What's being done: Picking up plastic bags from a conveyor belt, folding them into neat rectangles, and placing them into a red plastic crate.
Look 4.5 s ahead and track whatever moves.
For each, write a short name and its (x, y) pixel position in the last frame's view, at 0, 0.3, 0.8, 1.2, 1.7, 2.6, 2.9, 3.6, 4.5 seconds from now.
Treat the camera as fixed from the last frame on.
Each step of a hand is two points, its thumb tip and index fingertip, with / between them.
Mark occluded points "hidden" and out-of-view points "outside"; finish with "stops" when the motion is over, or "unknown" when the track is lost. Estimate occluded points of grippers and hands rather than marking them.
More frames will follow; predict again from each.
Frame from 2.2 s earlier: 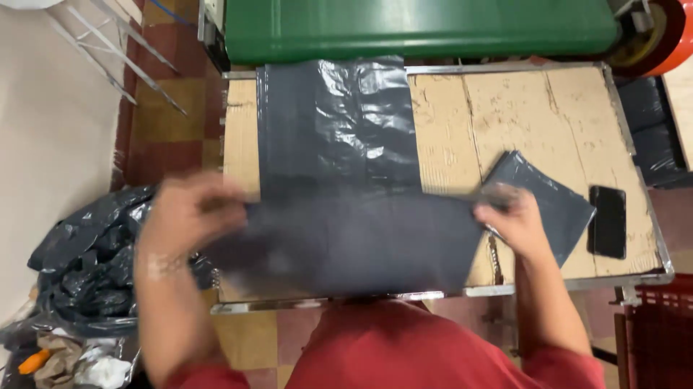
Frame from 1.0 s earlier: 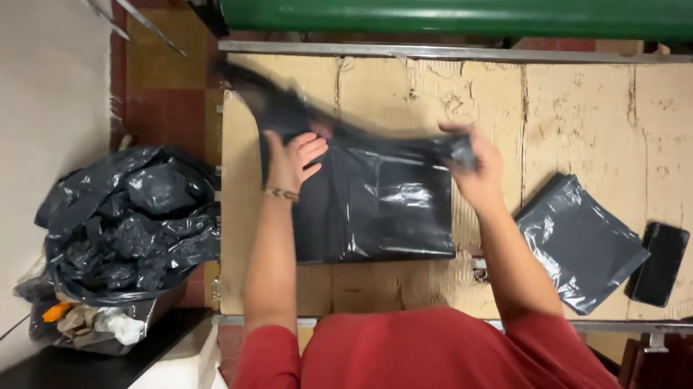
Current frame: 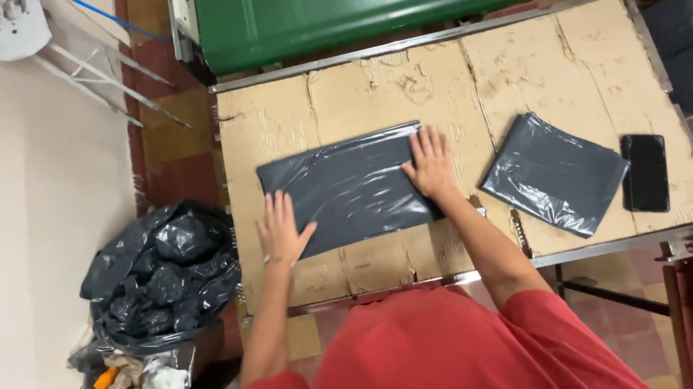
dark grey plastic bag: (346, 189) (361, 206) (376, 205) (382, 204) (584, 204) outside outside outside outside
folded dark grey plastic bag: (556, 175) (556, 175) (556, 175) (556, 175) (556, 175) (585, 177) outside outside hidden
left hand: (320, 226)/(292, 196) (352, 277)/(337, 276) (320, 194)/(316, 197) (330, 195)/(314, 195) (476, 184)/(469, 176) (551, 158)/(541, 145) outside outside outside
right hand: (400, 166)/(410, 136) (357, 267)/(346, 250) (409, 216)/(404, 222) (411, 226)/(410, 223) (543, 224)/(550, 227) (646, 215)/(682, 191) outside outside outside

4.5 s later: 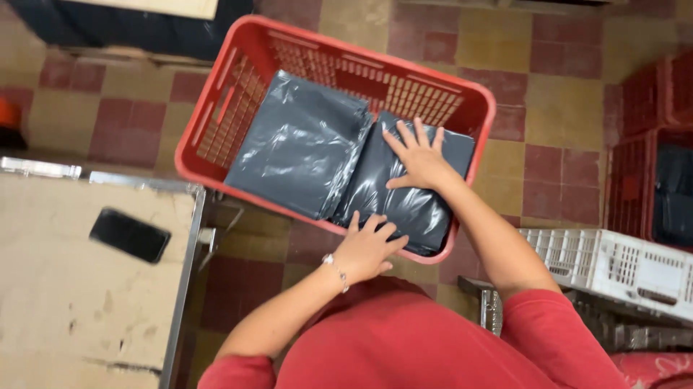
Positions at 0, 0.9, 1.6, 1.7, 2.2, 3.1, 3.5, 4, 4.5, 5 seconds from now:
dark grey plastic bag: (409, 186) (315, 289) hidden hidden hidden hidden hidden hidden hidden hidden
left hand: (389, 269)/(405, 243) outside/(255, 384) outside outside outside outside outside outside outside outside
right hand: (389, 190)/(384, 135) (223, 336)/(213, 325) outside outside (88, 381)/(72, 368) (73, 387)/(59, 374) stops

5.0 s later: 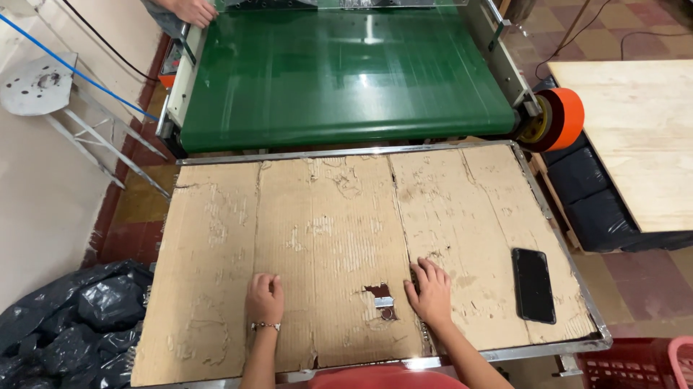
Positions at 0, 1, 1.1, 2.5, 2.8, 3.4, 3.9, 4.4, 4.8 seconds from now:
dark grey plastic bag: outside outside outside outside outside (263, 94) (254, 216) (255, 244) (251, 239)
dark grey plastic bag: outside outside outside outside outside (408, 86) (444, 181) stops
left hand: (277, 278)/(274, 284) (281, 278)/(275, 295) (281, 278)/(276, 295) (295, 239)/(291, 240) (289, 169)/(290, 176) (270, 160)/(269, 173) (274, 333)/(273, 340) (255, 320)/(257, 317) (271, 343)/(269, 324)
right hand: (406, 281)/(412, 264) (405, 281)/(411, 265) (405, 281)/(411, 264) (419, 228)/(420, 221) (412, 163)/(412, 164) (421, 165)/(421, 171) (366, 264)/(345, 273) (331, 288)/(344, 274) (321, 283)/(324, 262)

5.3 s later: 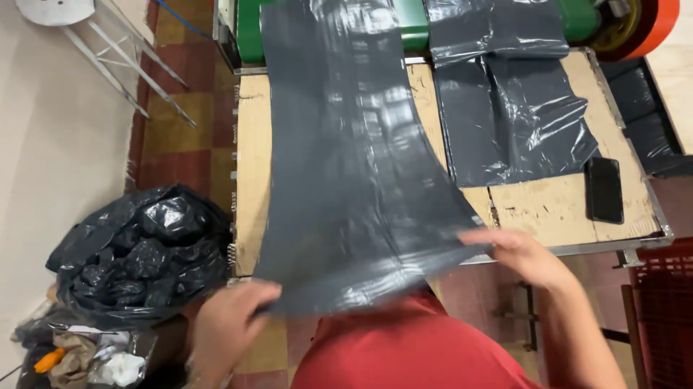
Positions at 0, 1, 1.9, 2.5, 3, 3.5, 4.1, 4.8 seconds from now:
dark grey plastic bag: (352, 168) (346, 141) (346, 129) (346, 132) (350, 136) (351, 131) (359, 178) (357, 184)
left hand: (264, 310)/(278, 291) (281, 143)/(271, 147) (292, 225)/(283, 228) (281, 225)/(278, 227) (382, 175)/(369, 148) (326, 129)/(336, 131) (290, 157)/(273, 151) (321, 233)/(307, 202)
right hand: (494, 254)/(460, 239) (398, 88)/(402, 89) (430, 204)/(439, 206) (434, 201)/(440, 208) (389, 90)/(411, 80) (386, 75)/(397, 59) (436, 191)/(423, 188) (395, 185)/(400, 160)

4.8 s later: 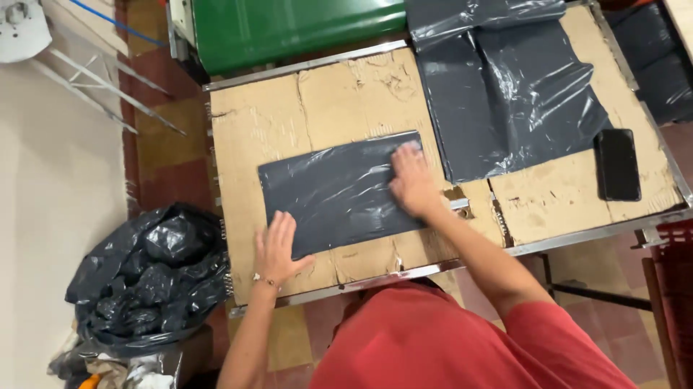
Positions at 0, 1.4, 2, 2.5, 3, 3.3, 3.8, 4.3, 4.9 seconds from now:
dark grey plastic bag: (342, 194) (306, 221) stops
dark grey plastic bag: (504, 76) (499, 49) (520, 44) (571, 156) (473, 135) (476, 126) (473, 128) (478, 168) (483, 174)
left hand: (313, 249)/(294, 220) (449, 146)/(424, 148) (436, 131)/(423, 117) (439, 308)/(446, 306) (403, 84)/(391, 91) (398, 95)/(385, 92) (427, 97)/(406, 91) (361, 118)/(371, 137) (468, 177)/(457, 149)
right hand: (383, 189)/(386, 161) (573, 87)/(595, 80) (597, 55)/(610, 33) outside (545, 94)/(542, 99) (545, 99)/(548, 96) (509, 70)/(520, 31) (570, 135)/(561, 132) (489, 193)/(491, 158)

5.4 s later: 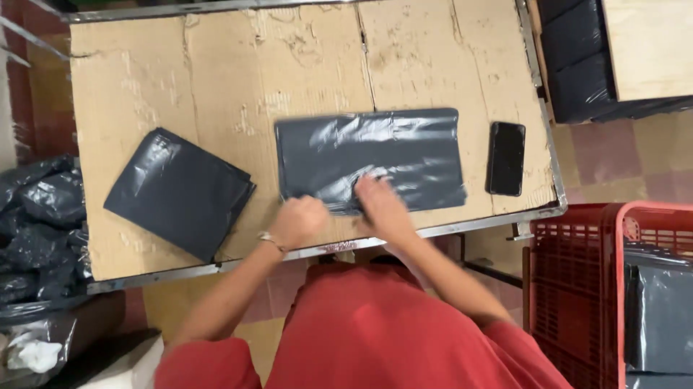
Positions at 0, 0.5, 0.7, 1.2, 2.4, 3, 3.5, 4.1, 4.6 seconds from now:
dark grey plastic bag: (180, 194) (180, 194) (180, 194) (180, 194) (180, 208) (420, 311) outside hidden hidden
dark grey plastic bag: (370, 162) (407, 167) (405, 165) (427, 177) (179, 201) (442, 304) outside outside outside
left hand: (334, 227)/(325, 223) (362, 132)/(362, 155) (365, 152)/(351, 155) (388, 159)/(387, 161) (164, 171)/(152, 156) (427, 281)/(423, 201) outside/(654, 379) outside outside
right hand: (362, 225)/(360, 187) (426, 204)/(418, 209) (428, 195)/(420, 205) (450, 195)/(453, 188) (225, 197)/(245, 157) (446, 325)/(442, 328) outside outside outside

